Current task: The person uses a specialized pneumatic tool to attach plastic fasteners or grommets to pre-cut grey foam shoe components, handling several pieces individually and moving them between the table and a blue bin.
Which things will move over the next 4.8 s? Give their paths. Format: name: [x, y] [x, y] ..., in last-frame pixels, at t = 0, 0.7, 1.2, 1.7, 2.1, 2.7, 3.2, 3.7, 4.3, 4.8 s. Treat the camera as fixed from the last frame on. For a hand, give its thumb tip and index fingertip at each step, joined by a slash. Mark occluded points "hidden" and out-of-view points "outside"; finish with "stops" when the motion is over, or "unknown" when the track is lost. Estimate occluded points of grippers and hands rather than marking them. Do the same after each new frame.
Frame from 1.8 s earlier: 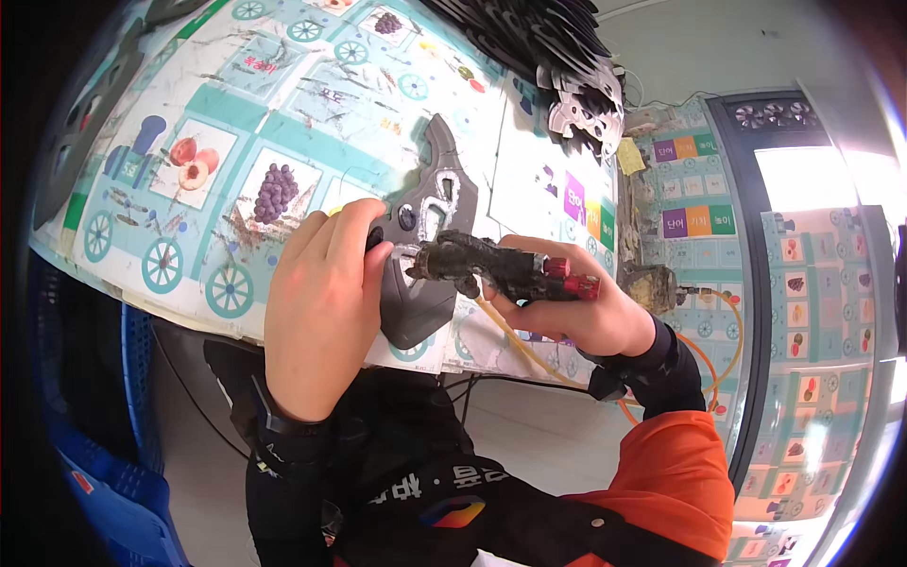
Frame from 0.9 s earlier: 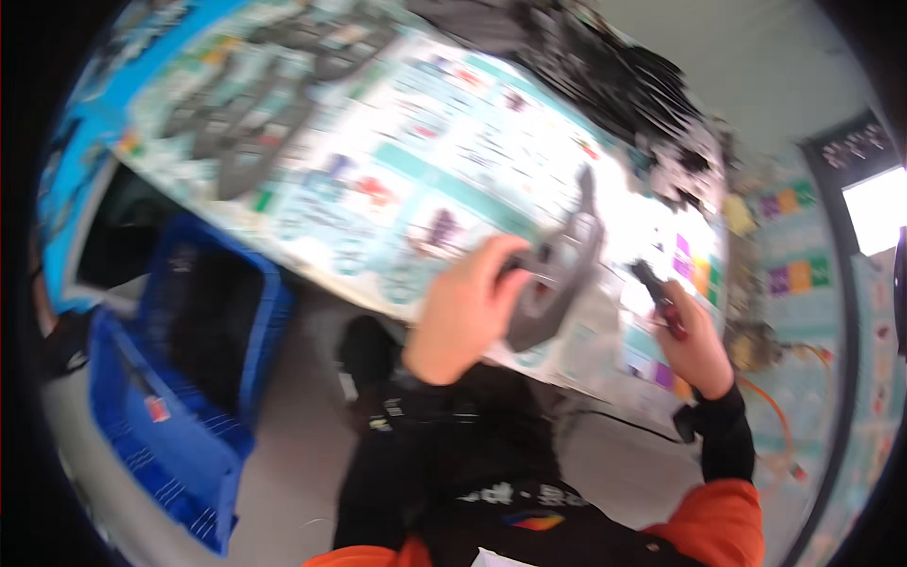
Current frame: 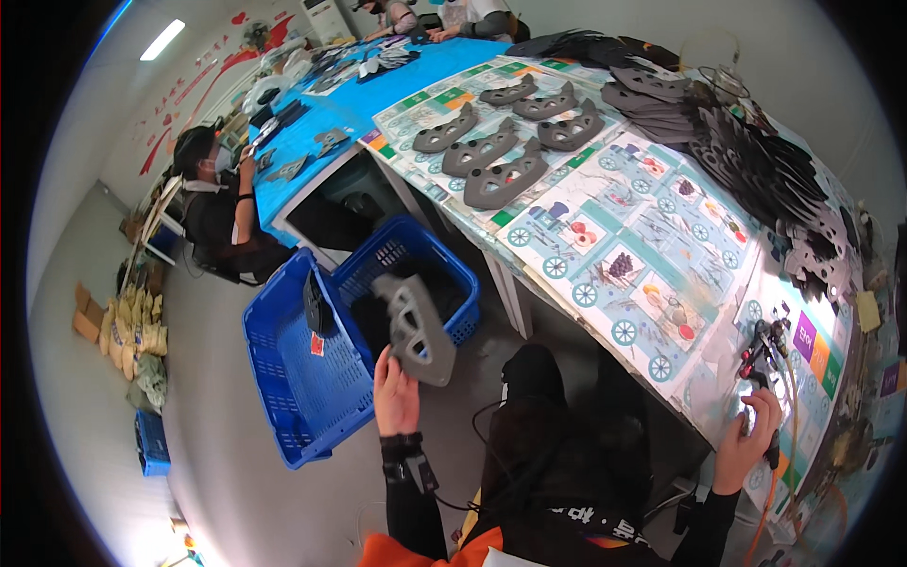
grey foam shoe piece with cutouts: [418, 329] [646, 288] stops
left hand: [389, 360]/[391, 344] [570, 261]/[568, 244] [451, 215]/[457, 215] [473, 193]/[483, 189] [457, 203]/[466, 202] [387, 175]/[381, 174] [381, 157]/[380, 159] [380, 157]/[355, 141] [404, 179]/[407, 182] [410, 164]/[404, 156]
right hand: [743, 421]/[748, 406] [741, 424]/[744, 415] [740, 424]/[741, 414] [744, 426]/[745, 420] [744, 420]/[744, 415] [739, 421]/[740, 416] stops

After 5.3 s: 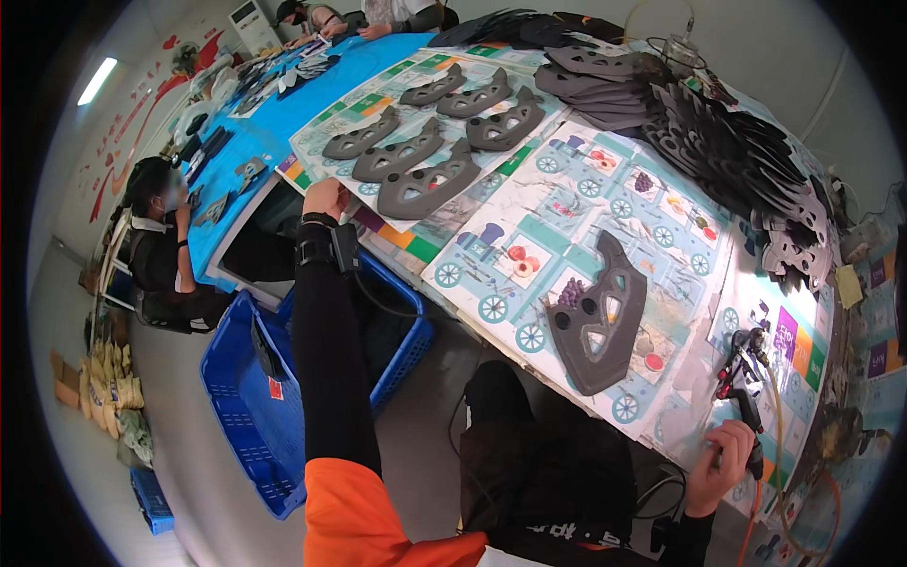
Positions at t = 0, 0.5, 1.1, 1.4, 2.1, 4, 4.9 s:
grey foam shoe piece with cutouts: [605, 315] [605, 315] [605, 315] [605, 315] [605, 315] [605, 315] [604, 296]
printed sheet carrying six foam pieces: [425, 135] [426, 140] [426, 139] [430, 140] [424, 131] [314, 102] [348, 98]
left hand: [336, 178]/[340, 174] [359, 213]/[354, 223] [377, 230]/[376, 240] [376, 219]/[350, 227] [378, 201]/[381, 202] [258, 130]/[247, 130] [561, 307]/[548, 281]

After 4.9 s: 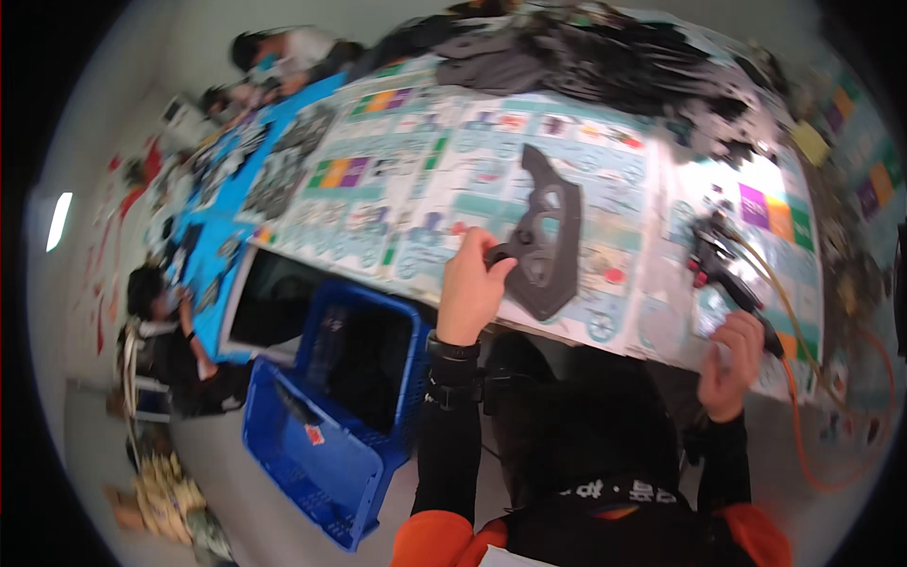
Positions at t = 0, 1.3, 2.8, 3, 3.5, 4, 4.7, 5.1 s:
black and red pneumatic spray gun: [719, 259] [719, 259] [719, 259] [719, 259] [719, 259] [716, 253] [627, 261] [614, 255]
grey foam shoe piece with cutouts: [546, 238] [300, 217] [300, 217] [300, 217] [300, 217] [300, 217] hidden hidden
grey foam shoe piece marked 35: hidden hidden [542, 211] [534, 201] [582, 278] [592, 262] stops
left hand: [513, 263]/[492, 245] [512, 114]/[494, 107] [507, 218]/[501, 198] [481, 194]/[484, 178] [531, 242]/[540, 230] [548, 250]/[542, 230] [561, 267]/[551, 251] [561, 264]/[549, 252]
right hand: [717, 346]/[718, 336] [706, 356]/[706, 342] [702, 347]/[703, 341] [707, 350]/[707, 342] [743, 311]/[750, 272] [734, 283]/[726, 241] [646, 296]/[637, 291] [633, 289]/[626, 281]

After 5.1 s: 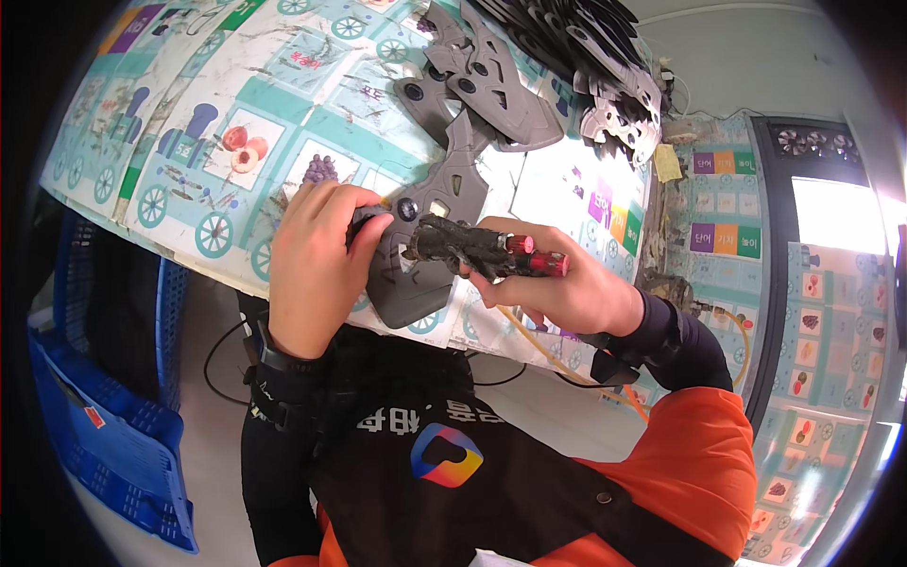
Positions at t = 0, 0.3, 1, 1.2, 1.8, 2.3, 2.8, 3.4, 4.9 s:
black and red pneumatic spray gun: [485, 249] [478, 249] [477, 258] [477, 267] [491, 289] [515, 270] [505, 258] [524, 264] [553, 217]
right hand: [494, 295]/[479, 275] [492, 292]/[473, 270] [494, 304]/[473, 282] [487, 313]/[472, 291] [502, 331]/[474, 296] [519, 314]/[503, 274] [512, 299]/[493, 267] [525, 312]/[508, 253] [544, 258]/[535, 243]

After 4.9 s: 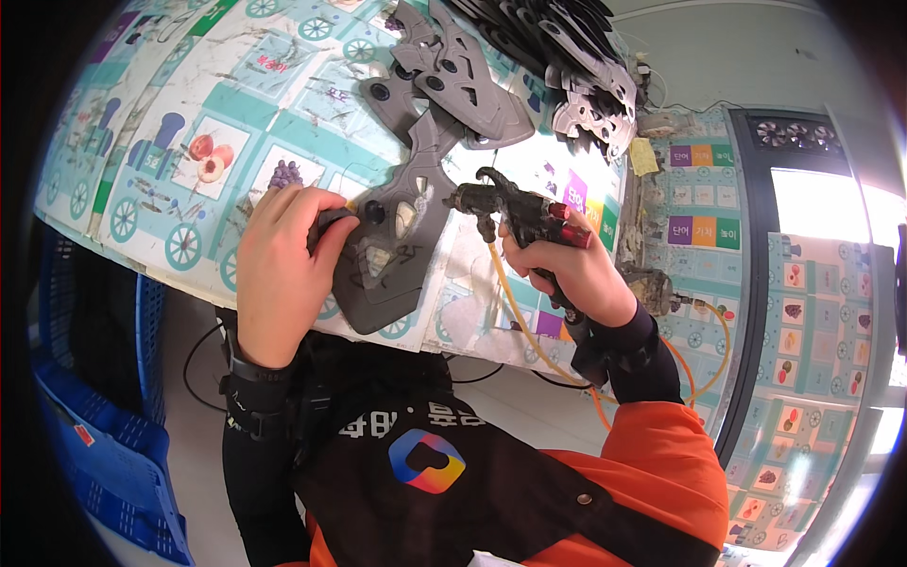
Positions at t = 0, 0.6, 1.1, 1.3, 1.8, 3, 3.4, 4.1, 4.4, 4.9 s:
black and red pneumatic spray gun: [524, 215] [513, 196] [516, 221] [508, 219] [495, 240] [548, 239] [539, 241] [546, 236] [607, 269] [491, 291]
grey foam shoe piece with cutouts: [472, 89] [472, 89] [472, 89] [472, 89] [472, 89] [472, 89] [472, 89] [484, 82] [409, 246] [400, 236]
right hand: [517, 257]/[506, 242] [505, 238]/[499, 231] [506, 267]/[492, 241] [500, 271]/[486, 236] [490, 288]/[473, 258] [545, 260]/[556, 230] [531, 264]/[548, 243] [541, 262]/[556, 250] [596, 298]/[588, 259] [505, 330]/[480, 303]

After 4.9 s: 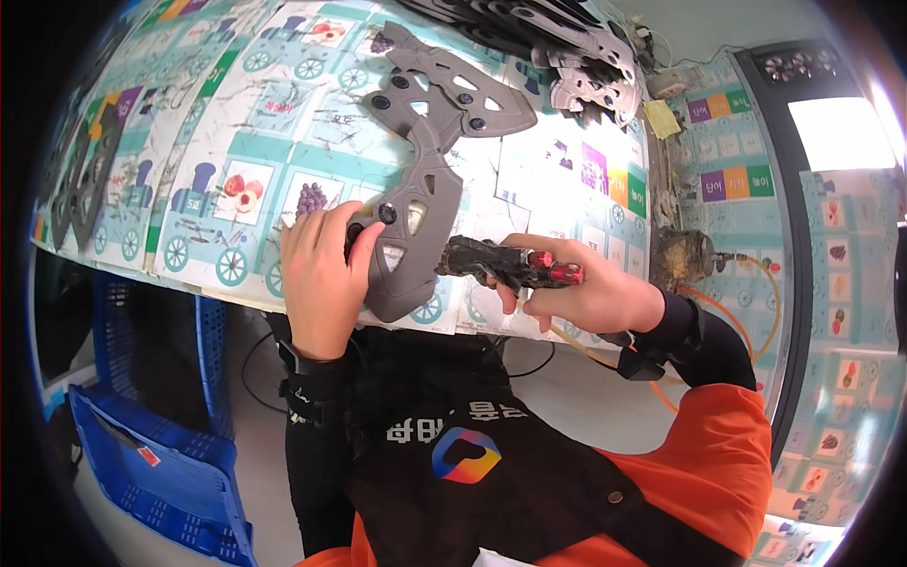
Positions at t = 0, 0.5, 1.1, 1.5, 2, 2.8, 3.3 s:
black and red pneumatic spray gun: [507, 265] [484, 276] [486, 277] [497, 260] [510, 234] [521, 197] [521, 177]
right hand: [524, 300]/[499, 279] [492, 313]/[478, 291] [502, 310]/[473, 285] [512, 297]/[489, 272] [516, 270]/[500, 248] [527, 241]/[512, 220] [521, 224]/[509, 205]

